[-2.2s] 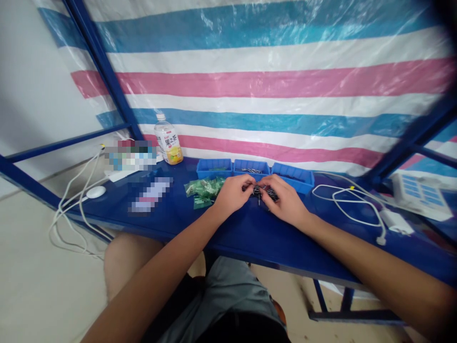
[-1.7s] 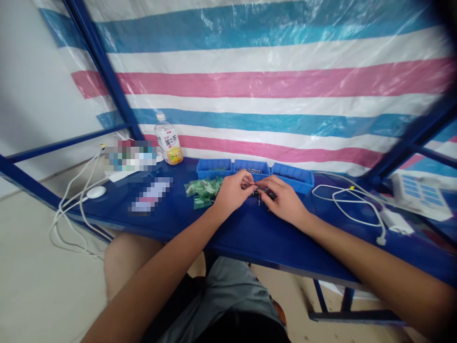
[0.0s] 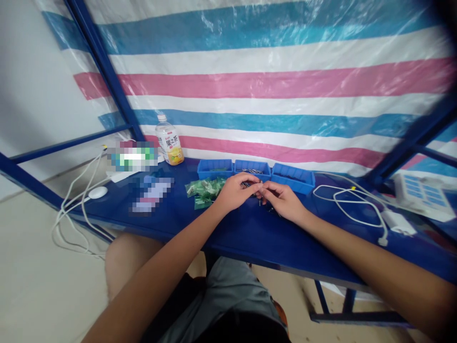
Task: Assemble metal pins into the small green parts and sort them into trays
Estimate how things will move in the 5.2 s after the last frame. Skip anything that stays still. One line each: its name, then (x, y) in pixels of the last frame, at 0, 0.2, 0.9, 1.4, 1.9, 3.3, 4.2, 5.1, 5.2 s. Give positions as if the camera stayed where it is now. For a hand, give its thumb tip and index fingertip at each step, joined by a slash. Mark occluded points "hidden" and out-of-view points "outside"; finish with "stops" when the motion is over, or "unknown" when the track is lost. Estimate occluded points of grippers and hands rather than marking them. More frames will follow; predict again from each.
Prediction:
thin metal pin: (262, 187) (262, 186) (278, 176) hidden hidden hidden hidden hidden hidden
left hand: (261, 185)/(261, 184) (260, 185)/(261, 184) (248, 176)/(254, 173) (245, 175)/(252, 171) (250, 177)/(254, 172) (256, 193)/(257, 192) (263, 188)/(263, 180) (263, 188)/(264, 187) (262, 188)/(263, 187)
right hand: (261, 190)/(259, 196) (261, 189)/(259, 194) (278, 172)/(275, 177) (272, 179)/(270, 187) (260, 201)/(250, 200) (261, 192)/(259, 185) (263, 192)/(260, 201) (262, 195)/(260, 202) (261, 195)/(260, 203)

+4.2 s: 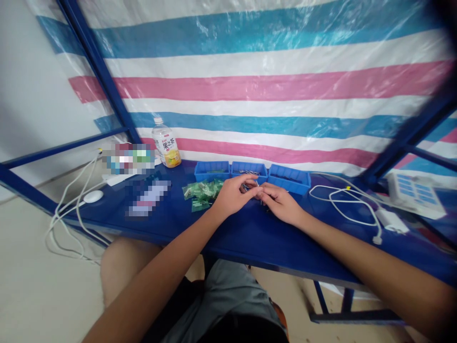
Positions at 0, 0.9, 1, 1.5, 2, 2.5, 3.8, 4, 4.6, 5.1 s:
left hand: (259, 190)/(260, 181) (260, 190)/(261, 189) (259, 189)/(260, 189) (260, 193)/(263, 192) (256, 187)/(256, 185) (252, 187)/(253, 188) (255, 192)/(263, 182) (255, 190)/(261, 182) (258, 197)/(260, 177) (255, 199)/(260, 176)
right hand: (259, 193)/(258, 202) (258, 196)/(257, 204) (258, 196)/(257, 204) (260, 194)/(259, 199) (260, 189)/(258, 196) (258, 190)/(259, 193) (262, 193)/(257, 190) (263, 194)/(256, 190) (260, 192)/(258, 181) (258, 195)/(256, 187)

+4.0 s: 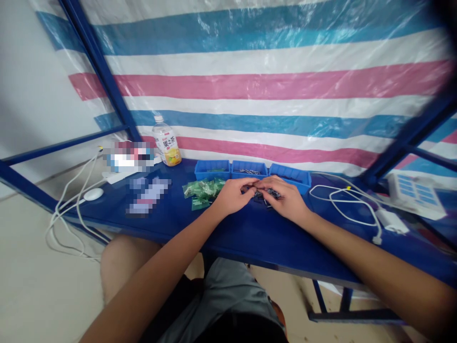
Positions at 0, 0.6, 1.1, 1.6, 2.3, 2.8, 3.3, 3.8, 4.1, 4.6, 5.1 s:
thin metal pin: (257, 188) (256, 188) (256, 190) (258, 187) (261, 188) (264, 191) (263, 191) (261, 184) (274, 176) hidden hidden
left hand: (255, 189)/(261, 181) (259, 196)/(260, 176) (256, 198)/(260, 175) (256, 187)/(257, 169) (261, 187)/(263, 186) (263, 193)/(265, 189) (262, 191)/(264, 189) (258, 186)/(262, 182) (249, 180)/(254, 178) (250, 182)/(255, 179) (255, 190)/(262, 188)
right hand: (263, 193)/(256, 189) (261, 191)/(258, 180) (258, 194)/(256, 187) (258, 193)/(259, 183) (260, 191)/(258, 200) (260, 194)/(260, 200) (260, 195)/(257, 201) (262, 189)/(260, 196) (277, 171)/(272, 182) (264, 197)/(259, 192) (267, 191)/(262, 191)

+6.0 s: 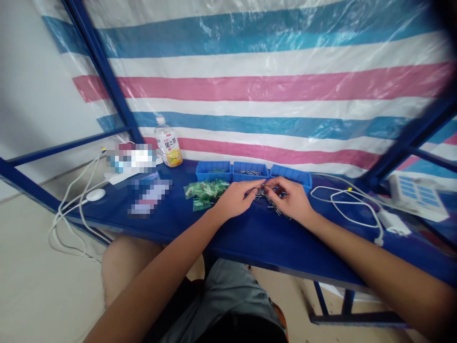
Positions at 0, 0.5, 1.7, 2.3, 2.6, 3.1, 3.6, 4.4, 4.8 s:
left hand: (257, 191)/(267, 181) (256, 189)/(266, 181) (256, 186)/(260, 182) (258, 196)/(256, 187) (259, 196)/(259, 183) (261, 190)/(261, 175) (262, 191)/(263, 189) stops
right hand: (268, 190)/(266, 188) (262, 193)/(263, 189) (263, 191)/(262, 188) (262, 196)/(258, 188) (263, 193)/(262, 192) (262, 194)/(260, 195) (262, 194)/(259, 194) (262, 194)/(260, 202) (263, 193)/(261, 203)

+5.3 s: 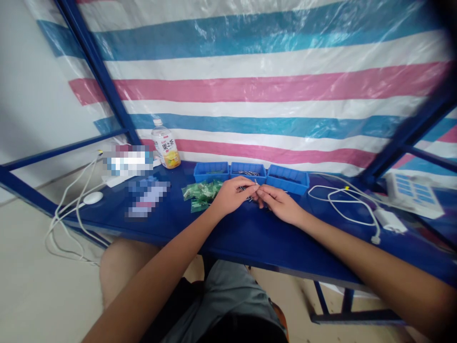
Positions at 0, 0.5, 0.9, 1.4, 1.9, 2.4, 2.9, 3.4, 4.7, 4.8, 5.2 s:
left hand: (256, 187)/(259, 187) (248, 180)/(250, 174) (249, 180)/(251, 174) (250, 181)/(252, 174) (250, 181)/(252, 175) (251, 183)/(254, 177) (255, 190)/(261, 186) (251, 194)/(254, 193) (259, 191)/(260, 188) stops
right hand: (259, 191)/(256, 200) (257, 183)/(258, 188) (252, 207)/(244, 205) (257, 199)/(254, 202) (256, 201)/(251, 202) (261, 194)/(256, 193) (261, 192)/(259, 192) (257, 193)/(255, 186) (259, 192)/(256, 196) (259, 192)/(254, 193) (257, 195)/(253, 200)

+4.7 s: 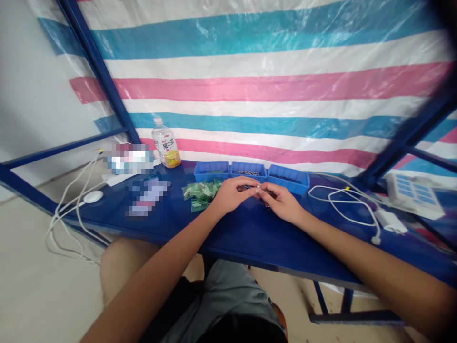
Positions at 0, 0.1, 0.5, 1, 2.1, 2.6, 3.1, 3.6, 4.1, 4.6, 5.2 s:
thin metal pin: (258, 188) (258, 188) (259, 190) (259, 189) (257, 186) (259, 184) (261, 183) (277, 171) hidden hidden hidden
left hand: (259, 191)/(260, 188) (259, 191)/(261, 189) (258, 189)/(259, 188) (258, 190)/(258, 189) (253, 188)/(257, 186) (256, 203)/(260, 196) (251, 201)/(258, 199) (251, 199)/(255, 199) (248, 198)/(256, 194) (250, 198)/(259, 194) (253, 195)/(258, 187)
right hand: (259, 192)/(256, 196) (259, 192)/(255, 193) (257, 195)/(253, 200) (259, 192)/(255, 196) (261, 186)/(258, 194) (264, 184)/(258, 189) (264, 182)/(259, 187) (273, 174)/(269, 180) (258, 201)/(252, 194) (262, 197)/(255, 195) (265, 189)/(260, 188)

